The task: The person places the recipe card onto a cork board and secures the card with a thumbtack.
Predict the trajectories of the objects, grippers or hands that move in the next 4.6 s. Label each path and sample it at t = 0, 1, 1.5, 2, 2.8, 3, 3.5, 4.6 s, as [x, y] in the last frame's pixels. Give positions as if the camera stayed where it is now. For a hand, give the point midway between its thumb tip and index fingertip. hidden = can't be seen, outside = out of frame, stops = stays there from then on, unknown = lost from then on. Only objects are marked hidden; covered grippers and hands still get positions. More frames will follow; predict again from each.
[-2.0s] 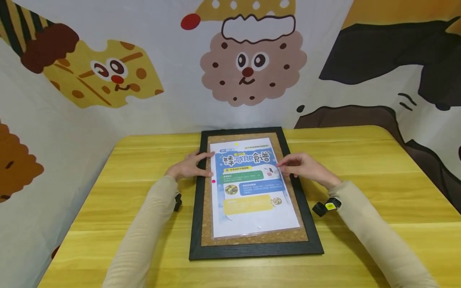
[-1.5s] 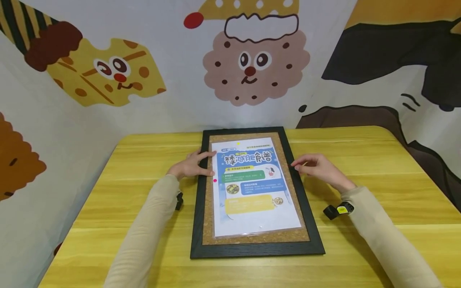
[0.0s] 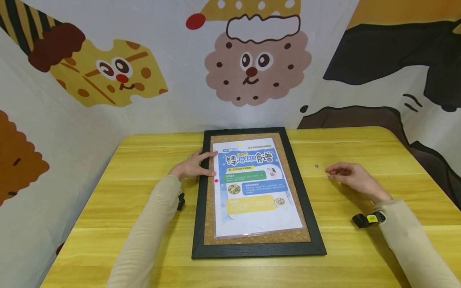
pale pink thumbtack: [328, 176] [327, 171] [323, 173] [317, 172] [303, 163] [299, 164] [291, 164] [282, 169]
right hand: [331, 174] [330, 171] [325, 169] [317, 169] [303, 165] [298, 165] [291, 165] [283, 170]

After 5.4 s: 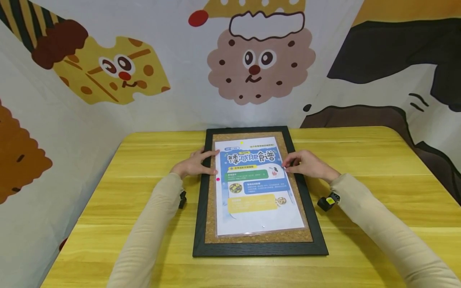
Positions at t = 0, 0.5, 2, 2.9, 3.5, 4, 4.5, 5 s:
right hand: [286, 169] [285, 170] [285, 169] [285, 171] [286, 170] [291, 167] [299, 159] [312, 160]

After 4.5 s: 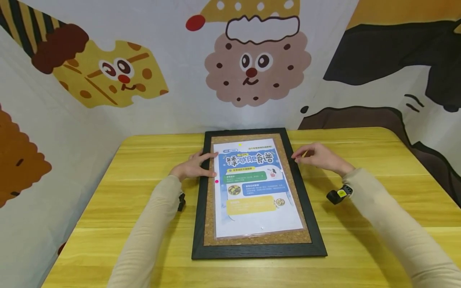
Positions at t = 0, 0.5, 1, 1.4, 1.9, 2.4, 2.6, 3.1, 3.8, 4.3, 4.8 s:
blue thumbtack: hidden [317, 167] [317, 167] [317, 167] [317, 166] [315, 164] [314, 164] [308, 165] [299, 166] [291, 170] [285, 173]
right hand: [296, 160] [309, 161] [318, 164] [320, 166] [320, 166] [318, 162] [317, 162] [310, 165] [300, 167] [293, 171] [288, 176]

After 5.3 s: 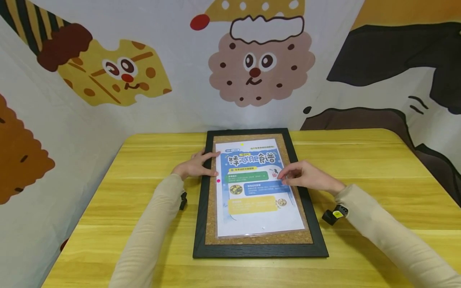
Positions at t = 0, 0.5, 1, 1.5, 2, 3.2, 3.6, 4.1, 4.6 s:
blue thumbtack: [281, 180] [275, 187] [268, 195] [266, 203] [264, 213] [263, 225] stops
right hand: [282, 182] [276, 188] [271, 197] [267, 206] [266, 215] [263, 230] stops

